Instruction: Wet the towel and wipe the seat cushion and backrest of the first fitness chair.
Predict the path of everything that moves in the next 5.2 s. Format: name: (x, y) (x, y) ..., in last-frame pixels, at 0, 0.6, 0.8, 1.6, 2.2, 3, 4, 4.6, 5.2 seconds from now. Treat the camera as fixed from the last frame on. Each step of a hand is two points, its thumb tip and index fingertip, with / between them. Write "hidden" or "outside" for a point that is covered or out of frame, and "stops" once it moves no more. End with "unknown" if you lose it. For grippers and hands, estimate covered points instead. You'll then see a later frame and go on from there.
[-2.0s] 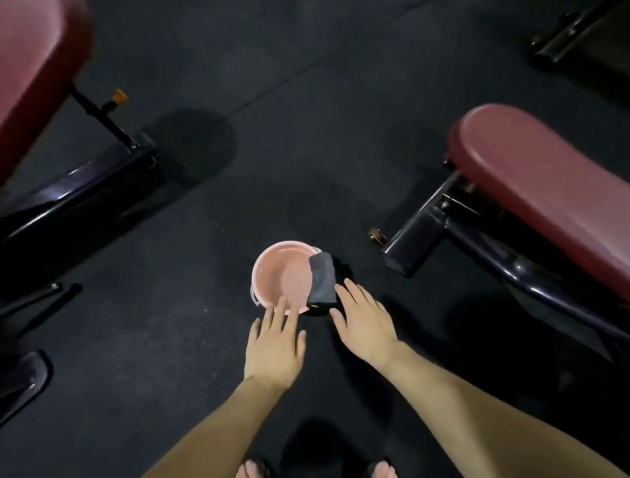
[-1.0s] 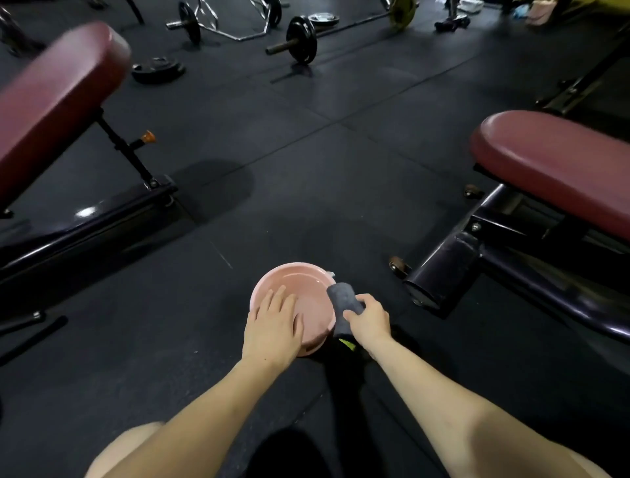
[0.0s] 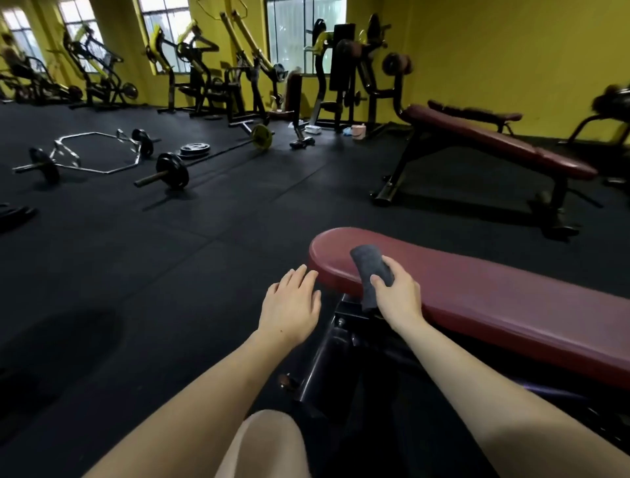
dark gray towel: (371, 273) (365, 248) (364, 247) (352, 229) (336, 226) (348, 227) (332, 265) (335, 257) (367, 242)
left hand: (316, 289)/(314, 270) (330, 244)/(325, 232) (335, 245)/(332, 232) (329, 251)/(315, 236) (315, 249)/(312, 236) (320, 266)/(308, 244) (306, 267)/(302, 252) (317, 248)/(317, 238) (337, 238)/(334, 232)
right hand: (375, 274)/(385, 255) (366, 253)/(371, 236) (370, 251)/(374, 237) (358, 232)/(356, 223) (341, 227)/(338, 220) (352, 229)/(351, 223) (341, 268)/(330, 260) (344, 259)/(336, 249) (370, 247)/(370, 239)

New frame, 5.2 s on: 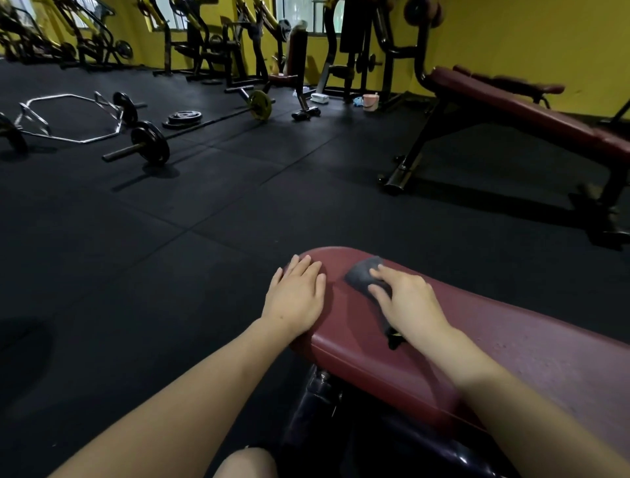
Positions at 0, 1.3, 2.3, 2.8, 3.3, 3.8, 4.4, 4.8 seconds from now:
dark gray towel: (367, 279) (437, 282) (447, 284) (425, 279) (408, 277) (387, 324) (434, 334) (385, 316)
left hand: (320, 273)/(318, 259) (347, 282)/(349, 275) (353, 291)/(356, 286) (347, 291)/(350, 286) (332, 294)/(338, 285) (330, 296)/(338, 284) (328, 294)/(330, 281) (331, 295)/(331, 285)
right hand: (372, 290)/(373, 273) (446, 290)/(446, 278) (453, 292)/(448, 276) (435, 282)/(429, 265) (416, 281)/(410, 264) (401, 334)/(390, 310) (447, 343)/(441, 316) (396, 329)/(396, 300)

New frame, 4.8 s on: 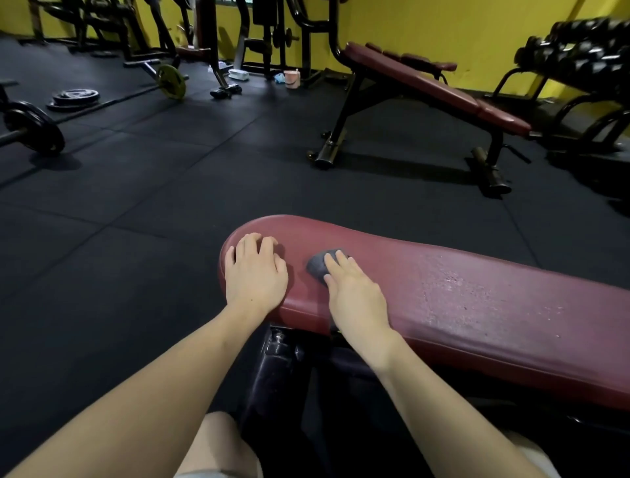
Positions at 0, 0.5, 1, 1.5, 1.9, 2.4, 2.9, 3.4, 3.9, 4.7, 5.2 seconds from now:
dark gray towel: (322, 266) (306, 266) (387, 283) (398, 284) (400, 235) (411, 238) (406, 267) (417, 265) (414, 284) (453, 255) (449, 248)
left hand: (272, 257)/(272, 249) (277, 256)/(276, 250) (341, 257)/(340, 254) (356, 265)/(354, 250) (363, 269)/(361, 257) (365, 269)/(364, 258) (371, 270)/(369, 262) (385, 265)/(385, 257) (388, 268)/(387, 262) (418, 272)/(415, 261) (433, 276)/(416, 262)
right hand: (332, 275)/(330, 252) (315, 276)/(313, 252) (398, 292)/(391, 271) (409, 296)/(401, 271) (408, 239)/(403, 226) (420, 242)/(415, 229) (417, 274)/(409, 258) (427, 277)/(424, 258) (424, 291)/(422, 272) (464, 262)/(457, 250) (462, 252)/(451, 247)

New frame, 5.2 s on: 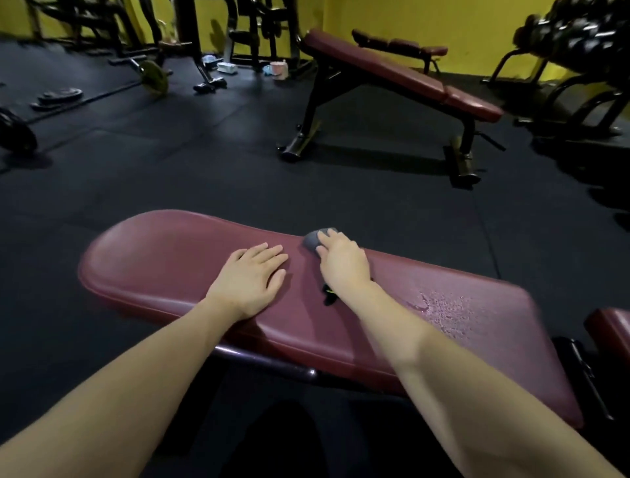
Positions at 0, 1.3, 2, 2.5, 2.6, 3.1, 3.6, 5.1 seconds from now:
dark gray towel: (316, 241) (375, 299) (328, 293) (336, 304) (301, 301) (339, 305) (415, 330) (449, 341)
left hand: (281, 270)/(284, 256) (269, 273)/(277, 260) (267, 274)/(274, 266) (267, 272)/(272, 266) (268, 275)/(273, 267) (276, 273)/(283, 269) (369, 285)/(372, 277) (384, 299)/(390, 287)
right hand: (325, 245)/(322, 240) (385, 312)/(386, 290) (331, 302)/(335, 285) (342, 317)/(344, 296) (312, 317)/(315, 295) (347, 316)/(350, 293) (425, 347)/(425, 315) (462, 355)/(452, 328)

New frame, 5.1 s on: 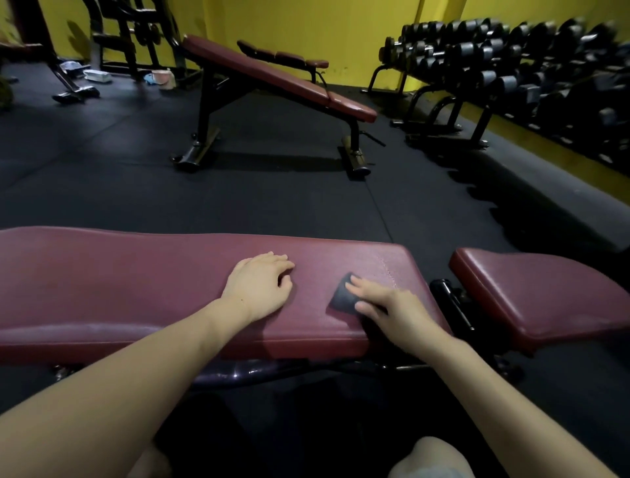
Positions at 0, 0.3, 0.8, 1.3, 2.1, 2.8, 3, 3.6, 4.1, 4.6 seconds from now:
dark gray towel: (345, 297) (345, 267) (364, 292) (370, 232) (383, 233) (363, 294) (401, 288) (380, 243) (347, 282) (351, 300)
left hand: (286, 275)/(292, 264) (308, 272)/(310, 263) (317, 275)/(314, 261) (317, 272)/(313, 263) (325, 276)/(325, 270) (306, 278)/(311, 271) (286, 295)/(291, 287) (288, 286)/(289, 280) (297, 296)/(299, 295) (301, 297)/(299, 300)
right hand: (357, 305)/(347, 285) (359, 270)/(351, 257) (377, 301)/(368, 281) (377, 231)/(373, 223) (391, 237)/(389, 229) (373, 306)/(370, 288) (410, 298)/(409, 283) (385, 251)/(384, 239) (350, 296)/(354, 277) (359, 307)/(356, 291)

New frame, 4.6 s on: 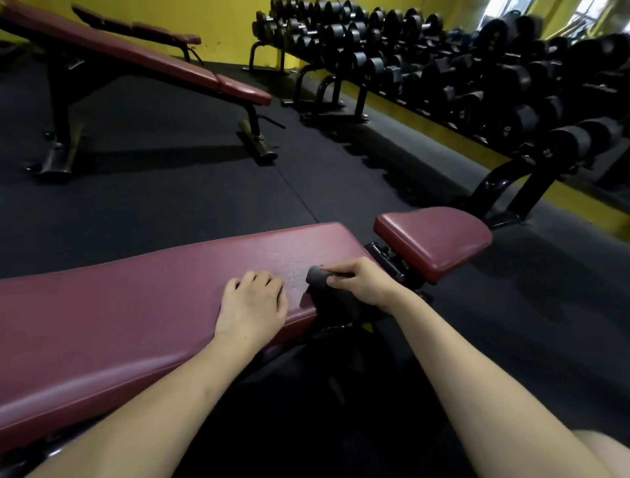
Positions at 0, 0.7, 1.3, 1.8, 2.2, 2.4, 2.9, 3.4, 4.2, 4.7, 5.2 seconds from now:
dark gray towel: (320, 279) (417, 234) (386, 214) (379, 216) (417, 246) (387, 214) (409, 242) (419, 252) (462, 230) (473, 225) (467, 217)
left hand: (279, 289)/(274, 292) (387, 244)/(381, 243) (391, 246)/(377, 243) (388, 243)/(375, 242) (389, 242)/(378, 242) (388, 244)/(377, 242) (386, 247)/(376, 240) (387, 245)/(380, 240) (423, 236)/(416, 231) (428, 235)/(414, 239) (420, 232)/(410, 235)
right hand: (329, 283)/(322, 271) (425, 241)/(416, 229) (393, 213)/(383, 208) (384, 212)/(376, 212) (426, 247)/(413, 246) (393, 213)/(384, 209) (417, 240)/(407, 234) (428, 253)/(417, 247) (471, 235)/(464, 227) (482, 229)/(475, 223) (477, 218)/(469, 215)

